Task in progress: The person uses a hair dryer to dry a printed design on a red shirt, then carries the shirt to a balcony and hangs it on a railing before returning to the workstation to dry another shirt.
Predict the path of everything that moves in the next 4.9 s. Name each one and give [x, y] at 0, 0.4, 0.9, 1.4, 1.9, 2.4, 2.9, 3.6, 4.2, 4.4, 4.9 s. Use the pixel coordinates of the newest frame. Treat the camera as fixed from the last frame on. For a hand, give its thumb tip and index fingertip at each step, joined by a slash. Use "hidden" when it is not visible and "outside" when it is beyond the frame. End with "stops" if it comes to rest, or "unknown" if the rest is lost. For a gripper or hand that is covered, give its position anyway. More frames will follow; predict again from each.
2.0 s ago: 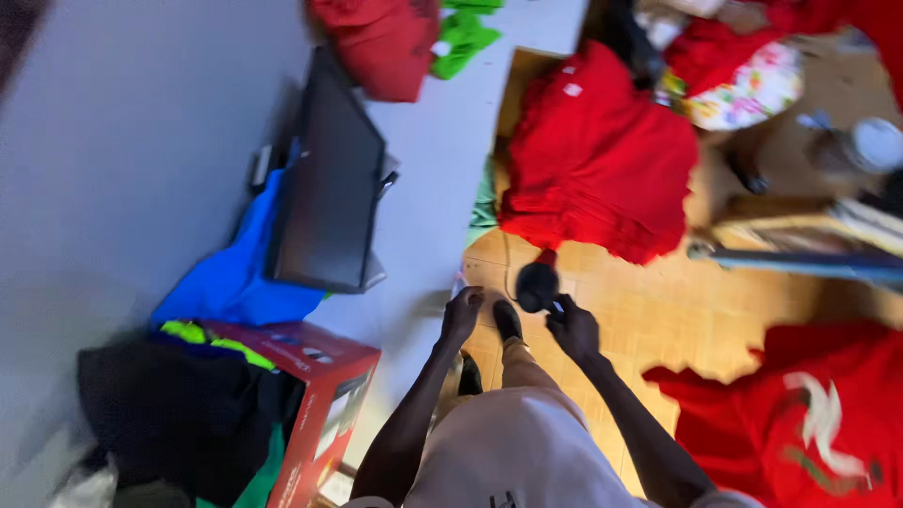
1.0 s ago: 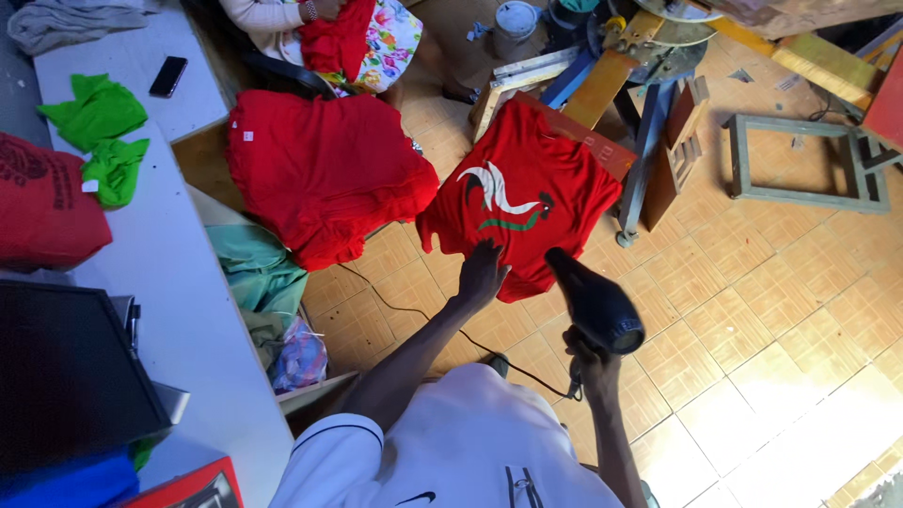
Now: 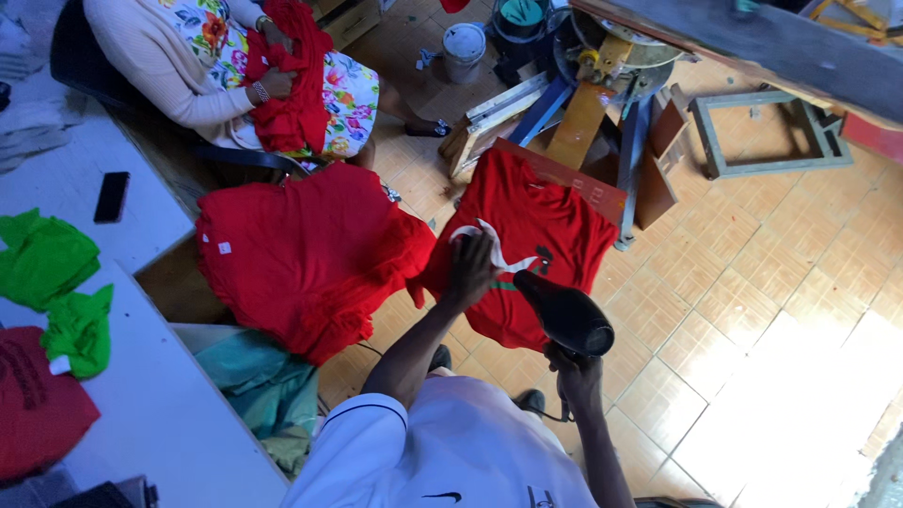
black hair dryer: [567, 316] [545, 304] [555, 299] [543, 316] [550, 306] [529, 291] [530, 285] [549, 291] [571, 317] [562, 319] [516, 307]
left hand: [503, 269]/[494, 237] [509, 288]/[509, 260] [524, 293]/[519, 268] [496, 272]/[498, 254] [504, 287]/[502, 258] [498, 260]/[493, 236] [496, 259]/[490, 233] [502, 280]/[497, 250] [533, 293]/[526, 262] [524, 294]/[515, 259] [488, 272]/[467, 247]
right hand: [544, 349]/[548, 347] [527, 334]/[525, 338] [540, 329]/[535, 334] [542, 344]/[552, 351] [558, 324]/[560, 334] [524, 317]/[534, 329] [525, 311]/[525, 324] [538, 316]/[533, 326] [565, 348]/[558, 356] [555, 350]/[550, 353] [519, 336]/[529, 342]

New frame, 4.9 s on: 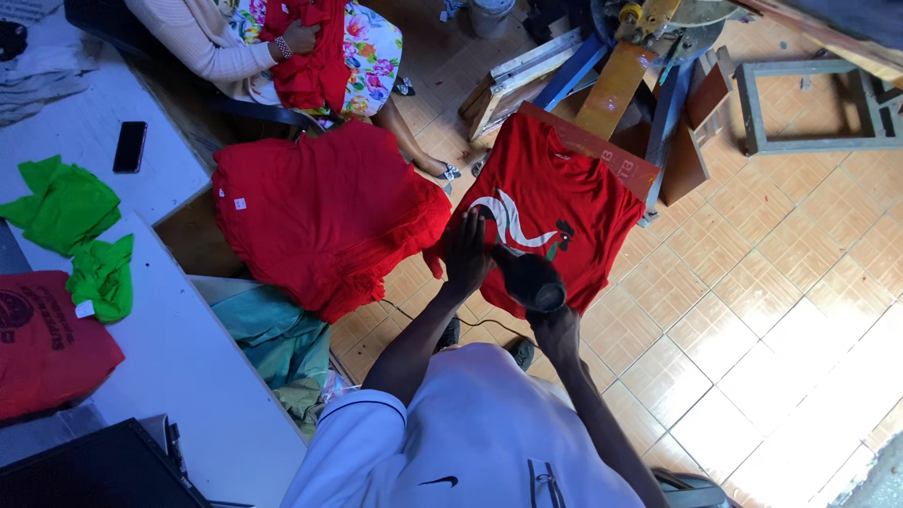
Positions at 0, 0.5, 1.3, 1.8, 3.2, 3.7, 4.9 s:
black hair dryer: [531, 279] [553, 289] [583, 277] [557, 270] [558, 309] [539, 287] [640, 397]
red shirt with rooster print: [543, 214] [543, 214] [543, 214] [542, 224] [351, 81] [205, 200] [544, 419]
left hand: [504, 242]/[485, 215] [511, 249]/[524, 236] [553, 266]/[550, 244] [514, 222]/[496, 193] outside [148, 177]/[155, 163] [491, 417]/[501, 401]
right hand: [532, 309]/[541, 315] [553, 317]/[557, 329] [573, 302]/[572, 314] [553, 292]/[559, 310] [558, 339]/[564, 349] [535, 322]/[534, 333] [602, 410]/[601, 408]

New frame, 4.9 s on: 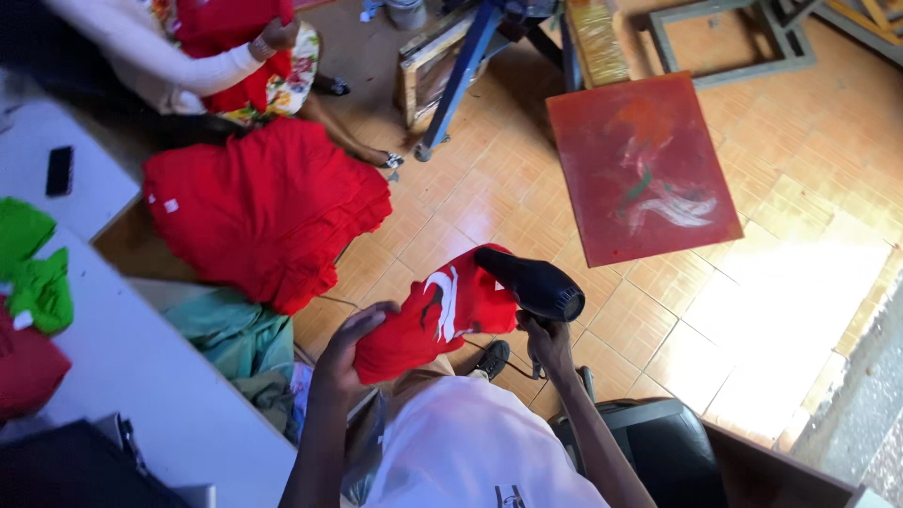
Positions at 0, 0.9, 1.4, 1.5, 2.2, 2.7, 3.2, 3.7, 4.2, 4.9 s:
black hair dryer: [538, 285] [205, 399] [157, 444] [158, 445] [133, 445] [133, 445] [133, 445] hidden hidden hidden
red shirt with rooster print: [437, 310] [225, 487] outside outside [291, 405] [396, 263] [594, 247] [794, 256] outside outside
left hand: [388, 318]/[401, 306] [194, 490]/[207, 481] outside/[151, 506] outside [222, 450]/[243, 430] [395, 304]/[374, 267] [621, 205]/[606, 151] [822, 209]/[854, 148] outside outside
right hand: [520, 315]/[521, 316] [247, 377]/[244, 366] [213, 423]/[189, 418] [218, 418]/[189, 415] [299, 355]/[299, 356] [421, 272]/[411, 249] [608, 308]/[607, 277] [860, 314]/[869, 304] outside outside

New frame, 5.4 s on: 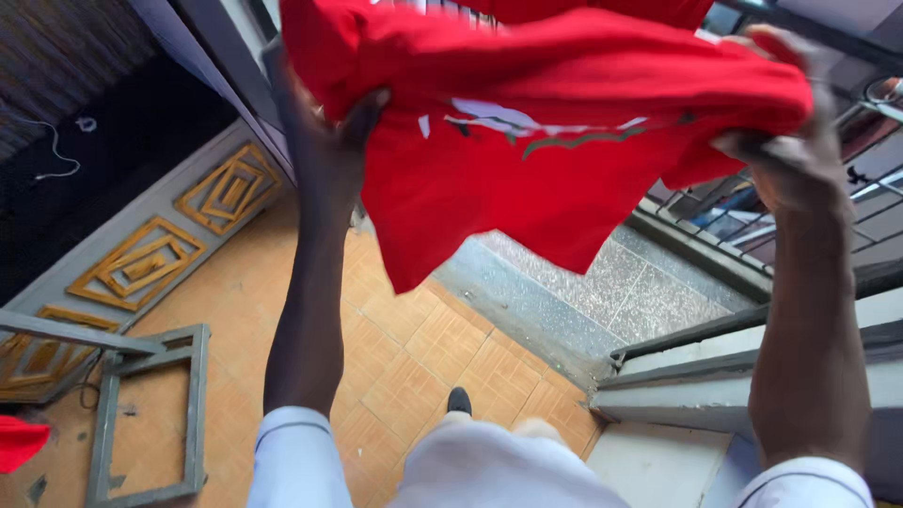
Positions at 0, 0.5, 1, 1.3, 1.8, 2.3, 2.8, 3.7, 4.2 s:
red shirt with rooster print: [529, 127] [496, 156] [419, 78] [405, 49] [521, 19] outside outside outside [672, 13]
left hand: [404, 74]/[307, 12] [381, 99]/[397, 111] [324, 64]/[315, 49] [324, 38]/[313, 15] outside outside outside outside outside
right hand: [674, 162]/[681, 136] [578, 128]/[577, 128] [515, 46]/[506, 34] [512, 41]/[517, 25] [620, 5]/outside outside outside [707, 3]/outside [695, 17]/[702, 25]

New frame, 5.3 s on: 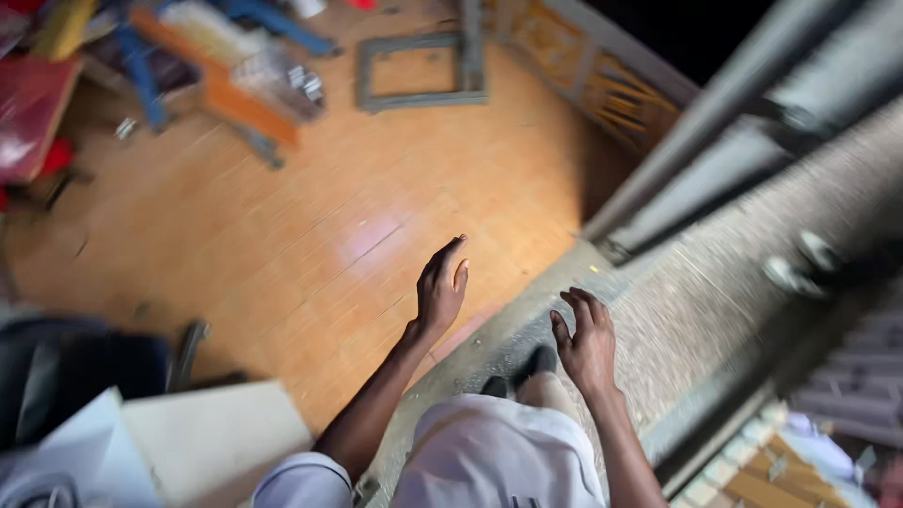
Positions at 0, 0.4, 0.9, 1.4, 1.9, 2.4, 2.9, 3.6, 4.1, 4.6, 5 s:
left hand: [464, 260]/[464, 240] [303, 236]/[293, 219] [216, 205]/[203, 195] [157, 146]/[149, 133] [138, 104]/[132, 93] [144, 78]/[139, 66] [120, 72]/[120, 61] [113, 67]/[110, 53] [119, 108]/[84, 90] [89, 162]/[31, 145] [97, 159]/[54, 145]
right hand: [551, 314]/[563, 295] [387, 215]/[384, 200] [269, 139]/[264, 131] [207, 100]/[207, 91] [197, 63]/[203, 57] [194, 26]/[199, 21] [147, 39]/[158, 35] [129, 41]/[140, 31] [162, 43]/[168, 25] [168, 46]/[174, 32] [168, 48]/[175, 36]

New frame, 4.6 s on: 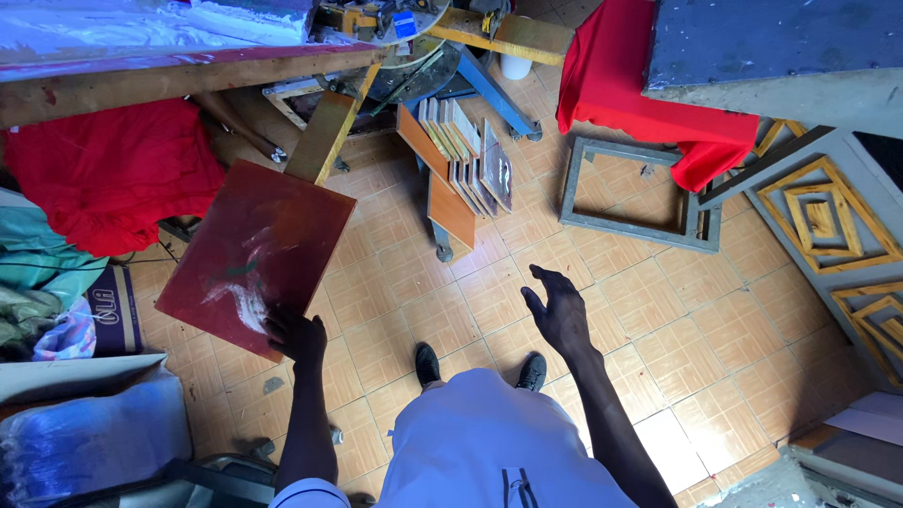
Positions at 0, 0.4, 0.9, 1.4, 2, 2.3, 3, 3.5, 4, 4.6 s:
red shirt with rooster print: [628, 92] [628, 92] [551, 224] [363, 263] [272, 259] [291, 266] [260, 266] [221, 248] [289, 264] [280, 313]
screen printing carousel with red platens: [398, 20] [399, 23] [412, 49] [415, 48] [417, 47] [417, 47] [417, 47] [417, 47] hidden hidden
left hand: [320, 317]/[274, 303] [330, 315]/[292, 297] [395, 275]/[374, 259] [374, 279]/[363, 264] [263, 264]/[253, 247] [289, 248]/[280, 229] [294, 211]/[270, 167] [207, 137]/[217, 137] [211, 273]/[217, 285] [168, 370]/[179, 362]
right hand: [524, 289]/[531, 265] [523, 293]/[529, 270] [547, 280]/[551, 261] [466, 262]/[467, 242] [333, 239]/[350, 226] [347, 205]/[370, 197] [313, 155]/[316, 153] [246, 125]/[246, 153] [344, 292]/[352, 301] [352, 397]/[359, 406]

